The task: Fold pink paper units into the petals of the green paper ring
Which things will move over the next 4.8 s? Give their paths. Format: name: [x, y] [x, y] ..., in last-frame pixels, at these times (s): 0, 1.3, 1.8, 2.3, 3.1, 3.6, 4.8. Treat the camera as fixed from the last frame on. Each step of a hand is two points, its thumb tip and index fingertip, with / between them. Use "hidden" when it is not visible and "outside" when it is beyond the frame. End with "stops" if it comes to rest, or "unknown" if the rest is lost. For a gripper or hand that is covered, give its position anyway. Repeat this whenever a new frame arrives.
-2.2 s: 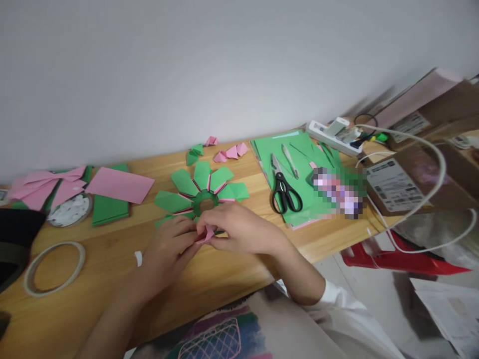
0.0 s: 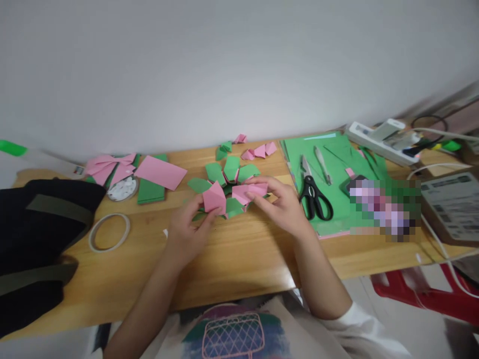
folded pink paper unit: [215, 198] [207, 205] [204, 204] [206, 210] [209, 218] stops
folded pink paper unit: [251, 192] [240, 217] [242, 215] [246, 233] stops
left hand: [217, 209]/[218, 201] [220, 207]/[213, 183] [225, 206]/[212, 182] unknown
right hand: [250, 194]/[245, 185] [233, 215]/[220, 202] [231, 213]/[219, 197] [228, 232]/[224, 217] [378, 218]/[395, 206] [373, 216]/[389, 205] [376, 215]/[393, 206]

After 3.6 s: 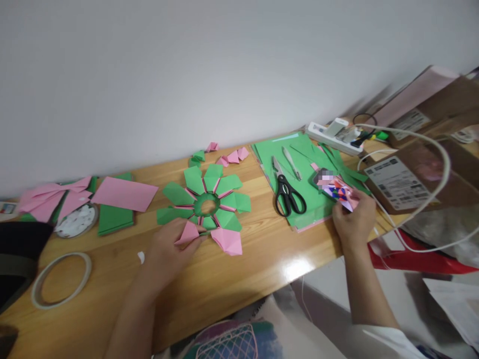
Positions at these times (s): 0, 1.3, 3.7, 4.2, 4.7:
folded pink paper unit: [189, 234] [187, 235] [195, 236] [195, 236] [196, 243]

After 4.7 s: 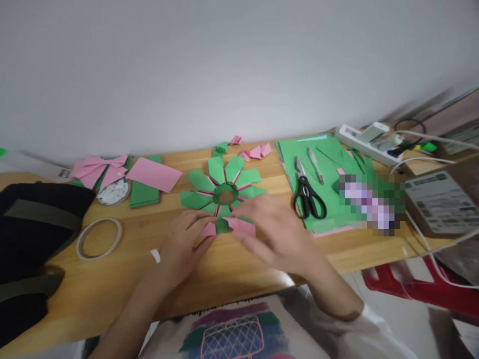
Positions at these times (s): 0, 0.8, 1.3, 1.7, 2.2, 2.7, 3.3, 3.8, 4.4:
green paper petal ring: [225, 194] [226, 190] [228, 192] [227, 194] [226, 191] [213, 198] [226, 189] [224, 195] [218, 202]
folded pink paper unit: [210, 229] [205, 207] [214, 218] [210, 237] [205, 226] [184, 243] [209, 297] [171, 257] [142, 226]
folded pink paper unit: [242, 228] [247, 219] [244, 202] [247, 219] [253, 215] [247, 228] [257, 209] [245, 221] [228, 223]
left hand: [213, 229]/[217, 222] [212, 212]/[204, 192] [217, 221]/[216, 199] [214, 228]/[221, 233] [202, 227]/[209, 229] [189, 241]/[191, 241] [201, 336]/[209, 339] [166, 231]/[162, 215] [235, 233]/[232, 238]
right hand: [231, 243]/[229, 219] [247, 220]/[236, 207] [248, 205]/[244, 198] [247, 216]/[242, 218] [254, 209]/[246, 213] [250, 211]/[241, 214] [242, 212]/[236, 212] [240, 229]/[232, 220] [239, 233]/[237, 229]

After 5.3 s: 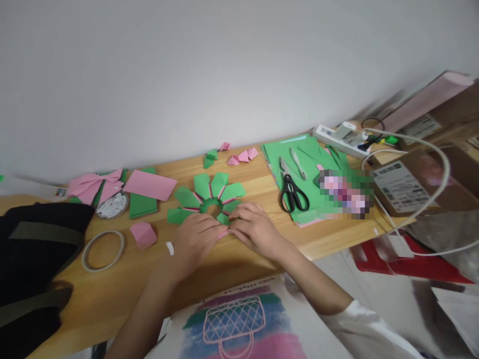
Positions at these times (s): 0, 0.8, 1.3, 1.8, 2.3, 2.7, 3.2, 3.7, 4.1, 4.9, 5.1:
right hand: [227, 230]/[229, 232] [229, 230]/[230, 230] [288, 194]/[288, 184] [335, 197]/[342, 192] [335, 196]/[348, 192] [335, 197]/[347, 192] [335, 197]/[346, 193] [271, 216]/[265, 202] [231, 227]/[226, 227] [234, 223]/[226, 223] [235, 223]/[230, 227]

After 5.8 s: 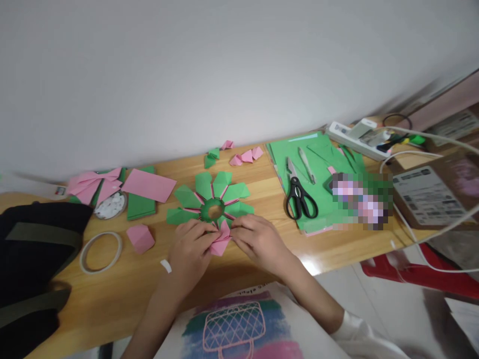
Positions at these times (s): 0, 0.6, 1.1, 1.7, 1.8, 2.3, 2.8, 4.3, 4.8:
left hand: [212, 234]/[222, 236] [210, 233]/[219, 239] [210, 233]/[217, 237] [218, 233]/[223, 228] [221, 233]/[223, 229] [214, 235]/[224, 223] [212, 237]/[217, 232] [210, 242]/[220, 230] [213, 243]/[220, 237]
right hand: [231, 235]/[227, 239] [232, 235]/[228, 239] [233, 234]/[228, 236] [235, 234]/[228, 233] [235, 234]/[228, 233] [234, 237]/[228, 238] [236, 238]/[228, 239] [238, 234]/[229, 230] [331, 191]/[346, 180]

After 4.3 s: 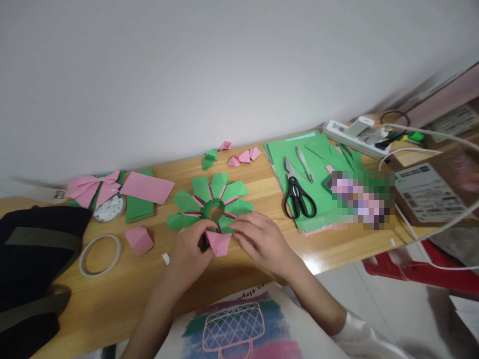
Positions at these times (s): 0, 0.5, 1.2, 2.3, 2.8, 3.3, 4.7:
green paper petal ring: [213, 210] [212, 212] [214, 212] [211, 211] [181, 221] [132, 211] [156, 193]
folded pink paper unit: [219, 242] [222, 246] [224, 250] [220, 241] [193, 204] [141, 168] [175, 168]
left hand: [208, 243]/[218, 231] [211, 244]/[219, 238] [211, 244]/[221, 242] [207, 238]/[216, 234] [194, 211]/[186, 213] [135, 175]/[115, 193] [149, 181]/[159, 185]
right hand: [236, 235]/[226, 231] [329, 190]/[344, 178] [338, 196]/[361, 188] unknown

